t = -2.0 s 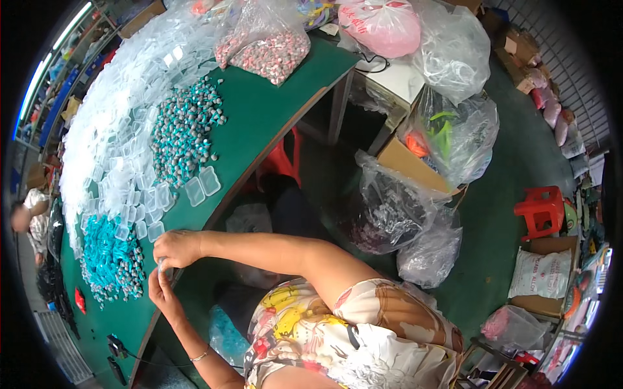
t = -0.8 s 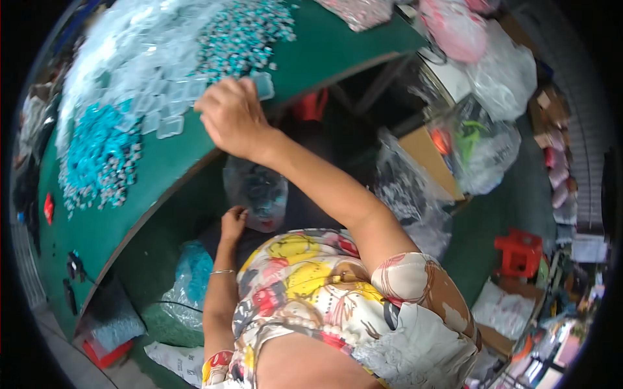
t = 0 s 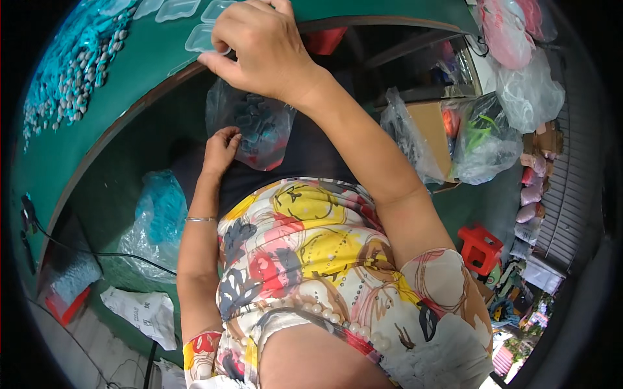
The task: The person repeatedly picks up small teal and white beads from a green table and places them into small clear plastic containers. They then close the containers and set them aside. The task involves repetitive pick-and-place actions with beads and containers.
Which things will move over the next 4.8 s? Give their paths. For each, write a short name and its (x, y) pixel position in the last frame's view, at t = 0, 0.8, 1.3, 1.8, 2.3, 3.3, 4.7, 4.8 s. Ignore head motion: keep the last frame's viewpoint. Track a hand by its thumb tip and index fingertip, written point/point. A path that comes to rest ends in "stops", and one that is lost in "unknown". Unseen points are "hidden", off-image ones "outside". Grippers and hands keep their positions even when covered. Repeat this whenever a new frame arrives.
small clear plastic container: (209, 27) (198, 27) (202, 30) (202, 30) (202, 30) (202, 30) (171, 48) (171, 49)
teal and white bead: hidden hidden hidden (134, 56) (145, 55) (205, 48) hidden hidden
teal and white bead: hidden hidden hidden hidden outside (219, 43) hidden hidden
left hand: (238, 136)/(236, 130) (121, 57)/(114, 49) (128, 63)/(130, 54) (131, 62)/(130, 51) (140, 60)/(137, 50) (203, 52)/(197, 40) unknown
right hand: (210, 52)/(224, 39) (218, 48)/(220, 42) outside outside outside (224, 46)/(221, 36) (196, 33)/(189, 32) (195, 35)/(189, 35)

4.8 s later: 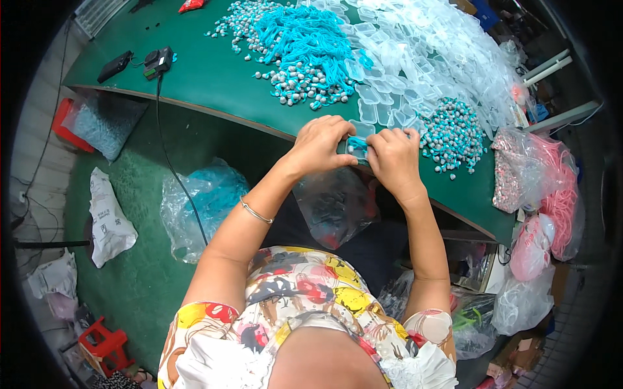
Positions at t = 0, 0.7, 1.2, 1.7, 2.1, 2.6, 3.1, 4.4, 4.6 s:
small clear plastic container: (358, 140) (360, 142) (360, 146) (358, 149) (361, 148) (357, 156) (357, 154) (355, 168) (361, 177)
teal cord bundle: (357, 144) (358, 146) (359, 147) (356, 149) (361, 148) (358, 151) (356, 155) (362, 174) (363, 178)
left hand: (352, 160)/(351, 134) (352, 161)/(352, 135) (350, 160)/(345, 137) (348, 156)/(347, 136) (352, 154)/(353, 136) (354, 161)/(350, 148) (352, 164)/(348, 141) (349, 168)/(346, 160) (354, 179)/(348, 172)
right hand: (373, 147)/(371, 144) (367, 137)/(371, 124) (372, 140)/(375, 134) (363, 164)/(366, 151) (362, 154)/(365, 140) (360, 162)/(362, 150) (357, 168)/(362, 142) (358, 174)/(359, 162) (365, 145)/(367, 135)

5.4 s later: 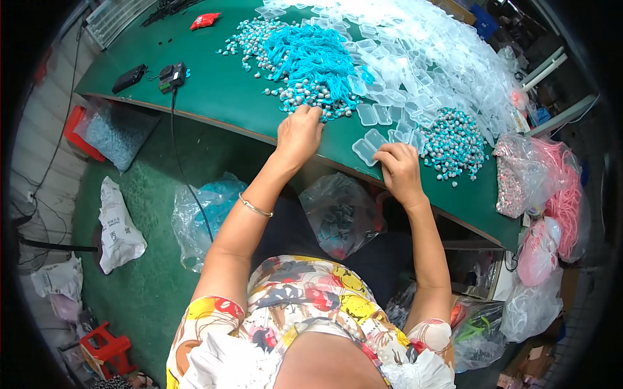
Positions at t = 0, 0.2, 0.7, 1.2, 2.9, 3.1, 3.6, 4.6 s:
teal cord bundle: hidden hidden hidden hidden (376, 123) (372, 150) (370, 153) (374, 154)
teal and white bead: hidden hidden (441, 167) (417, 164) (372, 161) (377, 163) hidden hidden
left hand: (320, 124)/(318, 115) (322, 125)/(320, 117) (327, 138)/(328, 132) (335, 142)/(336, 133) (362, 165)/(364, 145) stops
right hand: (383, 161)/(378, 157) (385, 165)/(381, 158) (441, 171)/(442, 166) (417, 167)/(418, 166) (381, 129)/(383, 125) (380, 158)/(383, 154) (379, 156)/(379, 151) (385, 144)/(389, 133)

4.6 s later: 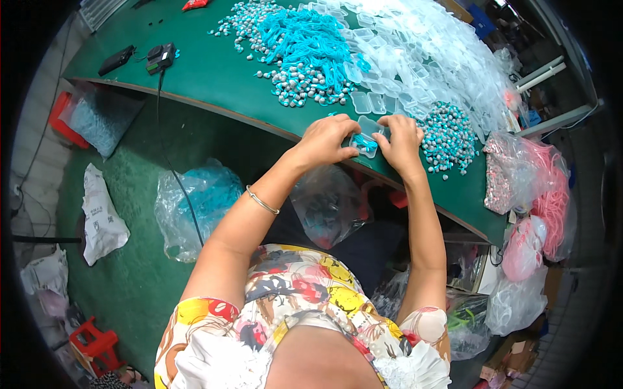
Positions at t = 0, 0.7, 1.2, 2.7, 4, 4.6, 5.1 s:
small clear plastic container: (369, 103) (369, 103) (362, 116) (360, 134) stops
teal cord bundle: hidden hidden hidden hidden (369, 77) (356, 139) (356, 142)
left hand: (353, 154)/(357, 130) (355, 147)/(348, 144) (353, 198)/(349, 191) (347, 140)/(349, 136) (354, 153)/(356, 130) stops
right hand: (376, 133)/(381, 122) (363, 153)/(363, 146) (361, 125)/(365, 124) (359, 147)/(360, 144) (376, 90)/(377, 89) (370, 142)/(372, 136) (370, 143)/(370, 133)

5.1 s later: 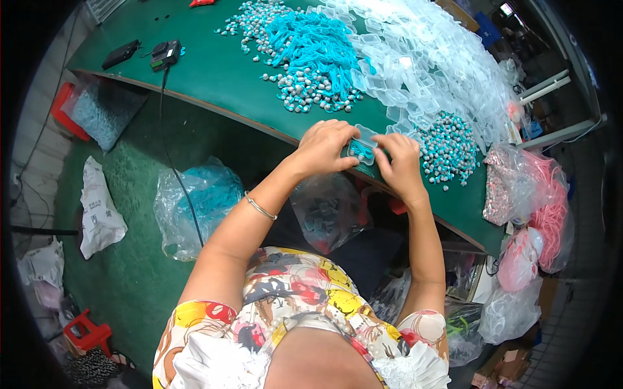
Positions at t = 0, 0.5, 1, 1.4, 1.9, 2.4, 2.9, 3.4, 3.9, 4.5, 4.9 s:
small clear plastic container: (364, 145) (363, 152) (364, 169) (359, 207) hidden hidden hidden hidden hidden hidden hidden
small clear plastic container: hidden hidden (399, 141) (398, 140) (368, 149) stops
teal cord bundle: (360, 150) (360, 153) (364, 170) hidden hidden hidden hidden hidden hidden hidden hidden
teal cord bundle: hidden hidden hidden hidden hidden hidden hidden hidden hidden (349, 94) (364, 101)
left hand: (354, 161)/(356, 137) (357, 159)/(362, 136) (361, 169)/(352, 164) (360, 211)/(354, 202) (343, 106)/(346, 105) (345, 129)/(347, 127) (345, 131)/(346, 125) (360, 159)/(357, 154) (361, 167)/(363, 146) stops
right hand: (374, 151)/(374, 141) (370, 157)/(374, 145) (370, 170)/(368, 161) (408, 140)/(408, 134) (368, 151)/(372, 146) (436, 160)/(437, 158) (414, 158)/(415, 154) (373, 162)/(373, 159) (375, 163)/(376, 162) (350, 100)/(352, 92) (374, 112)/(375, 100)

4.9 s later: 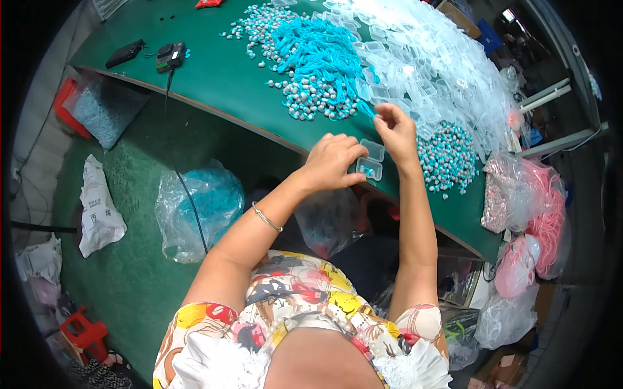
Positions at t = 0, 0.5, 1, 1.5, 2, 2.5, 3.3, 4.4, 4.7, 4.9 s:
small clear plastic container: (398, 146) (398, 146) (398, 146) (398, 146) (398, 146) (398, 146) (410, 145) (373, 153) (371, 148) (370, 148)
teal cord bundle: (366, 109) (364, 164) (362, 165) (362, 168) (362, 165) (360, 170) hidden hidden hidden hidden
left hand: (362, 179)/(363, 157) (356, 177)/(359, 154) (352, 178)/(356, 156) (352, 179)/(357, 141) (357, 168)/(359, 153) (353, 174)/(351, 164) (328, 128)/(330, 122) (355, 147)/(358, 140) (360, 163)/(365, 156) (359, 166)/(366, 154)
right hand: (375, 120)/(376, 108) (378, 170)/(376, 164) (375, 153)/(375, 142) (374, 154)/(377, 147) (366, 175)/(372, 162) (370, 167)/(379, 151) (414, 136)/(418, 132) (384, 162)/(382, 159) (374, 161)/(371, 158) (372, 159)/(369, 154)

